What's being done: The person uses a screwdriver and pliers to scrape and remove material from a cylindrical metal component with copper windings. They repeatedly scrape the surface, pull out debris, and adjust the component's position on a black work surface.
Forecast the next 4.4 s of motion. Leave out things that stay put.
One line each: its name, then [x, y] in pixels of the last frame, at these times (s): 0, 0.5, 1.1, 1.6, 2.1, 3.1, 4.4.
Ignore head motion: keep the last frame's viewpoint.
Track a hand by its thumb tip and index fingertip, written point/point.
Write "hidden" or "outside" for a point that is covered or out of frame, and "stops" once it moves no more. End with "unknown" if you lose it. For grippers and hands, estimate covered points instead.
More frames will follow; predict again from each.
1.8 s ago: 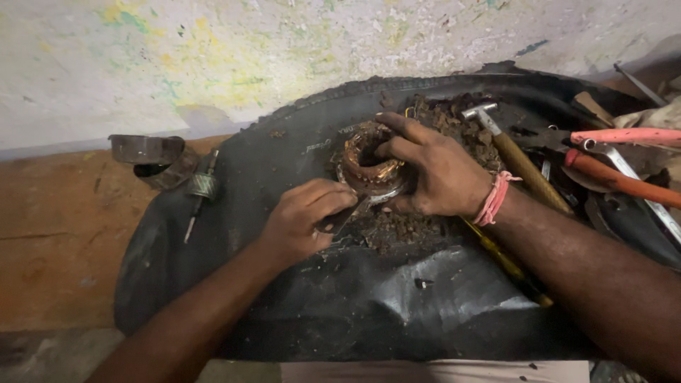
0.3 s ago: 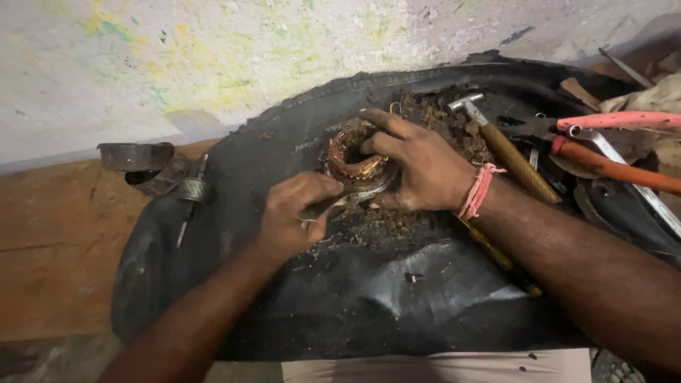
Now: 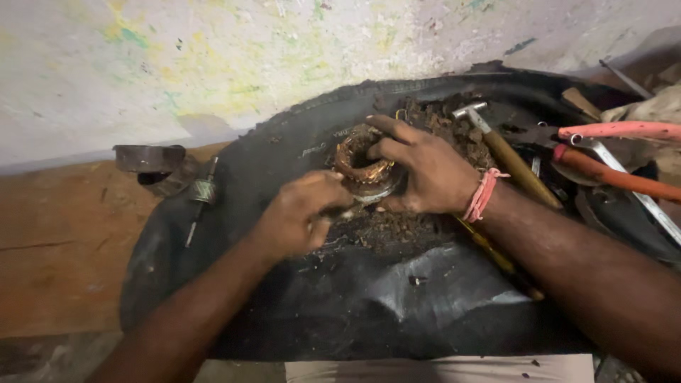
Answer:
round motor stator with copper windings: [368, 167] [367, 165] [366, 167] [361, 138] [369, 150] [379, 166] [403, 163]
flat metal scraper blade: [332, 212] [326, 220] [303, 214] [388, 172] [405, 146] [442, 163] [463, 152]
left hand: [328, 220]/[343, 198] [330, 225]/[341, 199] [321, 210]/[319, 204] [396, 177]/[394, 176] [410, 159]/[407, 150] [371, 135]/[367, 108] [392, 139]/[394, 117]
right hand: [387, 208]/[374, 155] [389, 210]/[374, 156] [386, 210]/[373, 155] [398, 200]/[387, 188] [420, 197]/[402, 162] [431, 179]/[419, 171] [466, 159]/[463, 155]

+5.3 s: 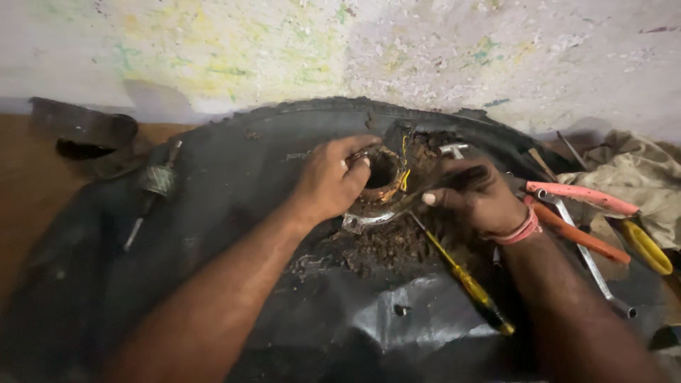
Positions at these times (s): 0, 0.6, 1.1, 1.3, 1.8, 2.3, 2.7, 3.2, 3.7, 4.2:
flat metal scraper blade: [442, 186] [463, 183] [478, 232] [479, 230] hidden hidden hidden hidden hidden hidden
left hand: [364, 161]/[375, 140] [373, 158]/[380, 136] [390, 155]/[382, 132] [392, 186]/[386, 116] [385, 201]/[388, 133] [373, 214]/[385, 134] [373, 212]/[386, 137] [374, 212]/[386, 136] [370, 214]/[382, 138] [369, 214]/[382, 139]
right hand: [425, 200]/[428, 199] [472, 187]/[467, 176] [506, 250]/[493, 219] [499, 241]/[490, 227] [433, 214]/[422, 197] [417, 212]/[407, 200] [436, 205]/[417, 192] [446, 206]/[435, 188] [427, 202]/[422, 189] [427, 202]/[424, 192]

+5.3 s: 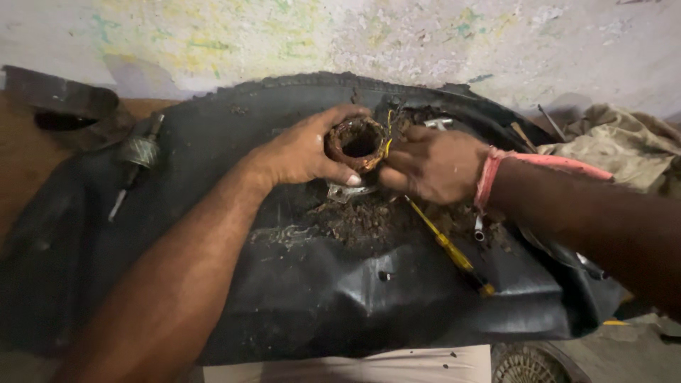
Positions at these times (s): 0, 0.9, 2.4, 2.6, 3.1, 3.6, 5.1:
round motor stator with copper windings: [356, 150] [355, 150] [384, 176] [384, 176] [384, 176] [363, 159] [357, 161]
flat metal scraper blade: hidden hidden [426, 171] [429, 170] [452, 142] [418, 157] [416, 171]
left hand: [352, 186]/[364, 113] [348, 186]/[363, 114] [407, 202]/[417, 141] [409, 175]/[402, 163] [380, 159]/[368, 150] [337, 206]/[333, 93] [342, 204]/[342, 106]
right hand: [394, 178]/[405, 166] [399, 175]/[406, 165] [442, 191]/[426, 167] [440, 181]/[447, 168] [447, 140]/[443, 137] [406, 161]/[403, 153] [409, 165]/[407, 164]

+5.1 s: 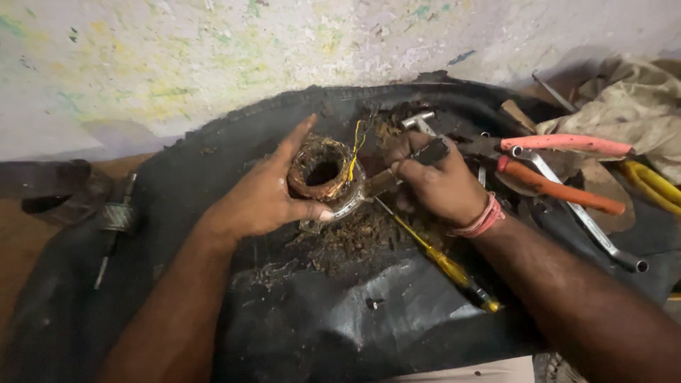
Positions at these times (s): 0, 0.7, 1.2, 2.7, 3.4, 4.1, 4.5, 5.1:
round motor stator with copper windings: [326, 178] [327, 178] [327, 179] [327, 176] [325, 176] [332, 175] [331, 174] [327, 156]
flat metal scraper blade: [404, 168] [404, 171] [411, 170] [412, 169] [405, 164] [405, 126] [410, 120] [391, 118]
left hand: [328, 219]/[311, 116] [330, 219]/[313, 117] [330, 217]/[315, 116] [328, 214]/[313, 118] [327, 214]/[314, 117] [344, 203]/[356, 131] [344, 201]/[355, 130] [317, 138]/[276, 98]
right hand: [396, 163]/[394, 163] [394, 165]/[392, 167] [399, 167]/[396, 168] [400, 169]/[401, 169] [394, 163]/[392, 162] [416, 133]/[414, 113] [410, 135]/[412, 107] [398, 145]/[402, 120]

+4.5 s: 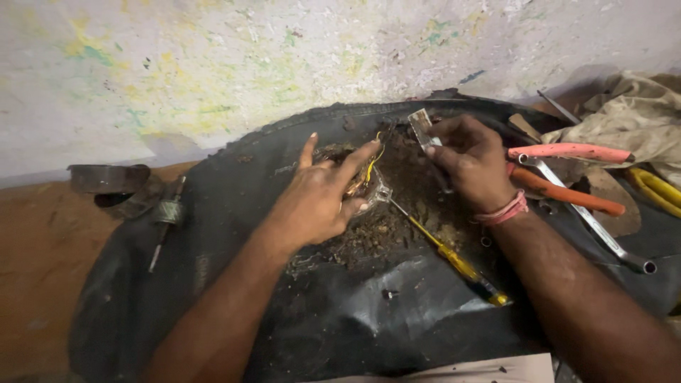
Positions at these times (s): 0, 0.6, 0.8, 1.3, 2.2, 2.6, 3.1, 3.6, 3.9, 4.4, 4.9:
round motor stator with copper windings: [354, 179] [351, 165] [354, 161] [370, 159] stops
flat metal scraper blade: [426, 134] [408, 132] [385, 132] [389, 123] [391, 141] [385, 129] [388, 131] [388, 132] [383, 147] [386, 136] [378, 147]
left hand: [365, 207]/[376, 142] [341, 150]/[305, 115] [348, 149]/[320, 118] [364, 148]/[343, 114] [364, 148]/[354, 123] [357, 146]/[351, 122] stops
right hand: [426, 148]/[428, 123] [415, 156]/[418, 134] [398, 154]/[398, 122] [398, 126]/[404, 115] [398, 155]/[400, 154] [394, 139]/[400, 136] [397, 140]/[403, 137] [395, 138]/[402, 136] [392, 156]/[398, 156] [391, 144]/[397, 141] [389, 157]/[392, 152]

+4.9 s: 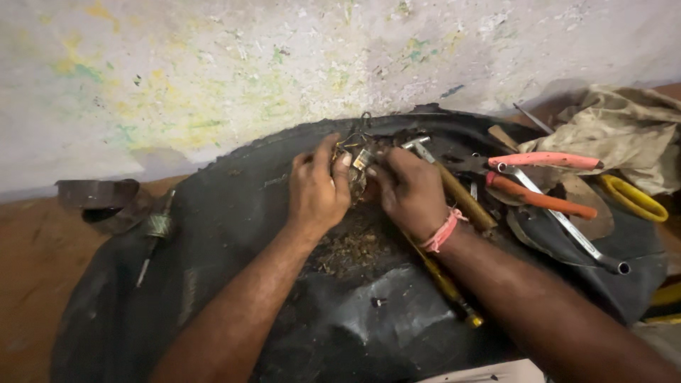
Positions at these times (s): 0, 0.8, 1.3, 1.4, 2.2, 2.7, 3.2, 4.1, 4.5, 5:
flat metal scraper blade: [364, 160] [382, 153] [364, 175] [369, 164] [378, 159] [365, 166] [363, 172] [409, 135] [419, 133] [429, 138]
left hand: [343, 160]/[336, 136] [343, 159]/[334, 134] [342, 159]/[335, 135] [343, 159]/[336, 134] [350, 163]/[343, 137] [343, 159]/[337, 138] [344, 158]/[337, 134] [344, 162]/[334, 136] [333, 163]/[317, 133] [337, 166]/[327, 136]
right hand: [375, 170]/[378, 164] [389, 161]/[392, 157] [377, 186]/[381, 183] [380, 170]/[388, 170] [385, 167]/[392, 165] [378, 174]/[385, 176] [371, 177]/[380, 175] [409, 152]/[413, 137] [414, 146]/[424, 139] [411, 143]/[429, 147]

